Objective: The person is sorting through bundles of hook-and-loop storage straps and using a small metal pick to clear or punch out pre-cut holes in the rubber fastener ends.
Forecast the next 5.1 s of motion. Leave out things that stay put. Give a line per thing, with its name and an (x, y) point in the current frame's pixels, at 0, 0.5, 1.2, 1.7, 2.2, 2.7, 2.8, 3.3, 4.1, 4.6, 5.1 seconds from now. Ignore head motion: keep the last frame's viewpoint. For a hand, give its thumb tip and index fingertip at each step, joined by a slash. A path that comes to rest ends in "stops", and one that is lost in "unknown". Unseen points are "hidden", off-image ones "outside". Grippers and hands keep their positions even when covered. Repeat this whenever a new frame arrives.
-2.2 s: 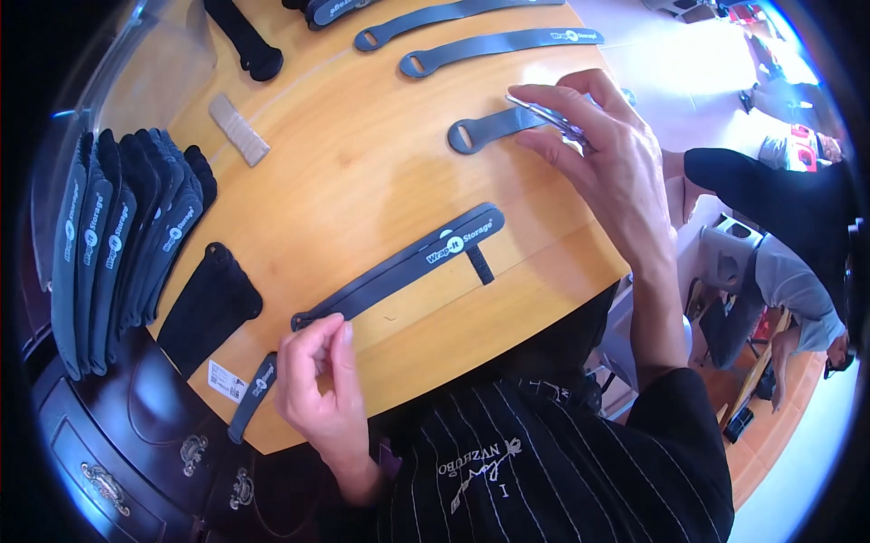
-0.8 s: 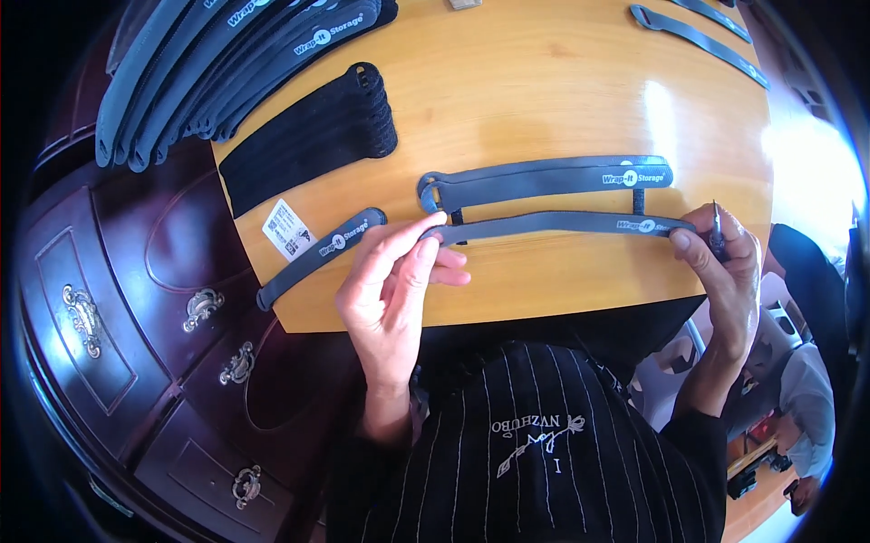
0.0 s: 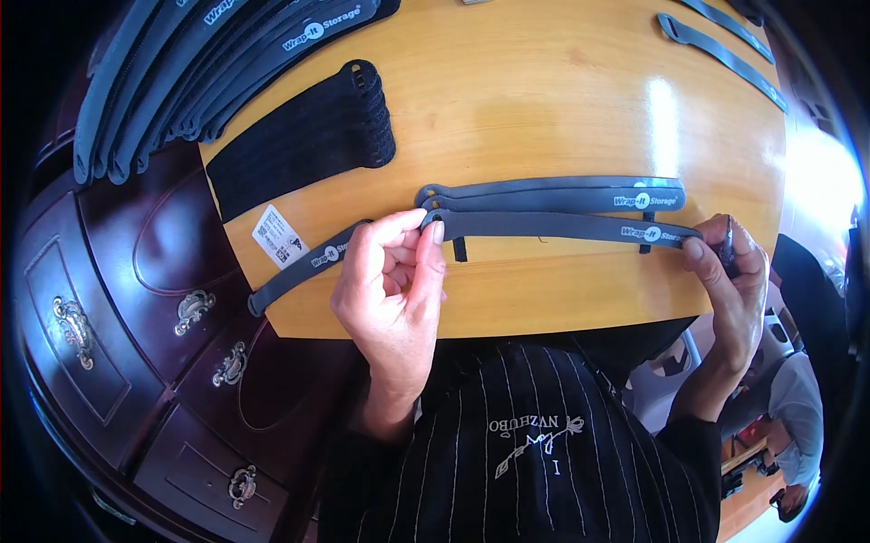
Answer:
small metal pick: (729, 244) (726, 237) (702, 229) (697, 220) (710, 207) (717, 202) (715, 206) (625, 207) (701, 243) (679, 289) (724, 295)
gray hook-and-loop strap: (564, 225) (560, 220) (553, 216) (552, 213) (557, 214) (556, 210) stops
gray hook-and-loop strap: (729, 56) (729, 56) (729, 56) (729, 56) (729, 56) (729, 56) (729, 56) (729, 56) (643, 231) (577, 272) (564, 265)
left hand: (437, 229)/(421, 216) (441, 226)/(423, 212) (423, 224)/(402, 229) (423, 224)/(402, 236) (433, 229)/(416, 236) (422, 222)/(411, 226) (410, 230)/(401, 228) (408, 206)/(428, 201) (591, 298)/(574, 219) (478, 306)/(475, 275) (442, 270)/(440, 242)
right hand: (683, 244)/(691, 245) (683, 230)/(694, 236) (662, 223)/(678, 231) (661, 216)/(675, 223) (670, 210)/(690, 210) (670, 204)/(684, 206) (672, 205)/(688, 206) (617, 212)/(639, 210) (693, 247)/(705, 227) (662, 296)/(671, 279) (681, 287)/(695, 288)

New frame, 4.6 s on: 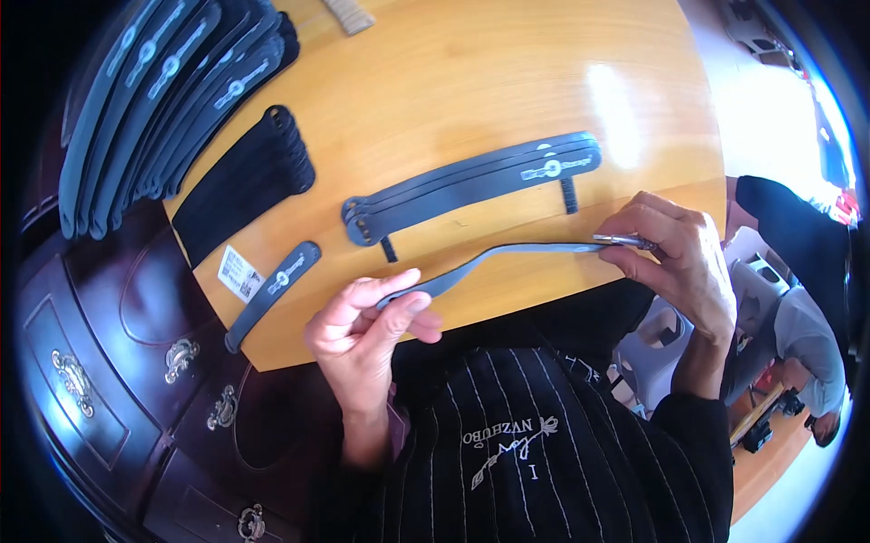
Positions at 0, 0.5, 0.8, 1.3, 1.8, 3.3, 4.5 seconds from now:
small metal pick: (625, 242) (672, 232) (667, 211) (661, 182) (661, 179) (629, 170) (493, 196)
gray hook-and-loop strap: (506, 248) (492, 244) (488, 226) (486, 211) (484, 211) (479, 209) (464, 210)
left hand: (416, 302)/(407, 273) (376, 275)/(369, 250) (376, 254)/(351, 240) (375, 245)/(353, 237) (374, 241)/(350, 235) (360, 249)/(349, 249) (435, 224)/(427, 213)
right hand: (609, 254)/(614, 235) (623, 238)/(641, 236) (617, 213)/(627, 214) (613, 188)/(627, 195) (610, 185)/(628, 191) (585, 178)/(609, 183) (497, 210)/(530, 194)

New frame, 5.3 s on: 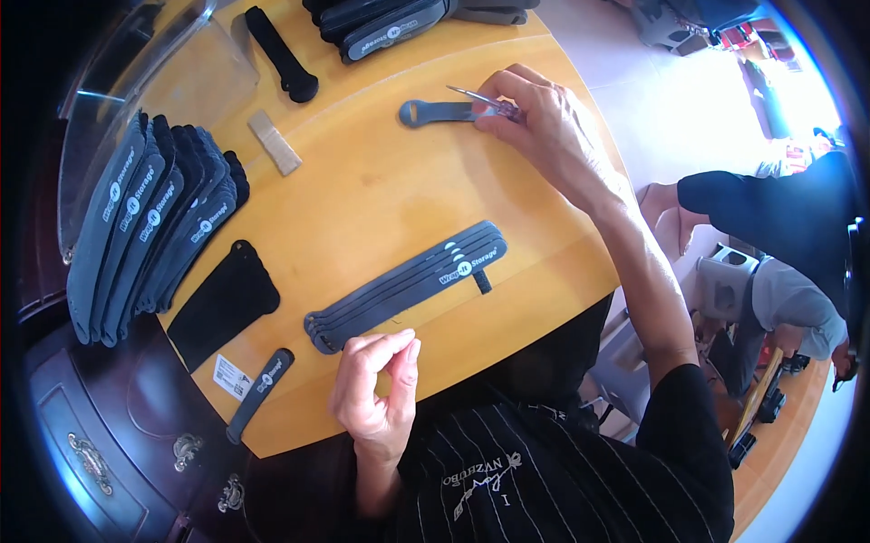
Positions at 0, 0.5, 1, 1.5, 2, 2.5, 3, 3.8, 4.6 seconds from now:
small metal pick: (489, 103) (508, 341) (568, 296) (576, 257) (567, 246) (568, 238) (567, 238) (549, 241) (533, 241)
gray hook-and-loop strap: (487, 113) (487, 351) (443, 349) (415, 326) (402, 318) (399, 313) (399, 311) (417, 297) (401, 302)
left hand: (414, 344)/(402, 335) (442, 377)/(382, 329) (365, 379)/(367, 364) (343, 362)/(326, 347) (338, 350)/(321, 344) (340, 345)/(323, 341) (340, 347)/(325, 342) (329, 349)/(315, 347) (328, 351)/(317, 358)
right hand: (485, 116)/(489, 101) (516, 339)/(515, 320) (546, 318)/(545, 307) (539, 293)/(547, 283) (534, 269)/(545, 268) (530, 264)/(544, 259) (526, 263)/(538, 258) (507, 267)/(527, 258) (503, 261)/(520, 251)

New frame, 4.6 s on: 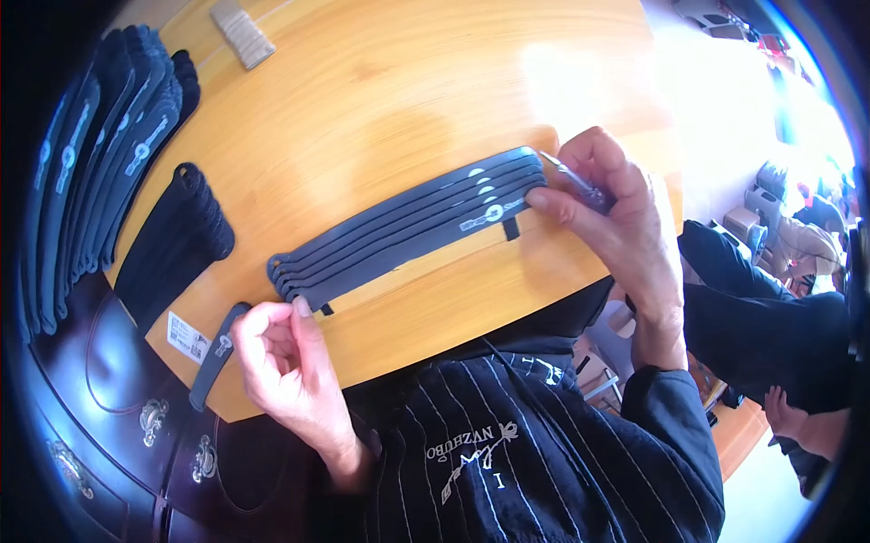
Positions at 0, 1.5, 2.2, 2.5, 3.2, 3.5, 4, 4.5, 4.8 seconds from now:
small metal pick: (576, 182) (523, 191) (302, 233) (290, 225) (360, 238) (537, 163) (596, 323) (508, 280) (581, 238)
gray hook-and-loop strap: (415, 248) (378, 310) stops
bundle of gray and black straps: (217, 354) (217, 354) (238, 325) (238, 327) (215, 400) (258, 315) (368, 367) (337, 415) (362, 397)
left hand: (301, 301)/(287, 311) (365, 311)/(382, 268) (229, 376)/(198, 359) (223, 375)/(200, 361) (268, 417)/(241, 389) (346, 398)/(342, 332) (427, 371)/(321, 318) (445, 342)/(380, 365) (496, 342)/(400, 348)
right hand: (535, 200)/(557, 191) (466, 218)/(490, 234) (287, 264)/(329, 280) (275, 253)/(317, 269) (338, 254)/(373, 263) (501, 167)/(508, 207) (555, 355)/(543, 312) (496, 302)/(494, 301) (543, 264)/(537, 304)

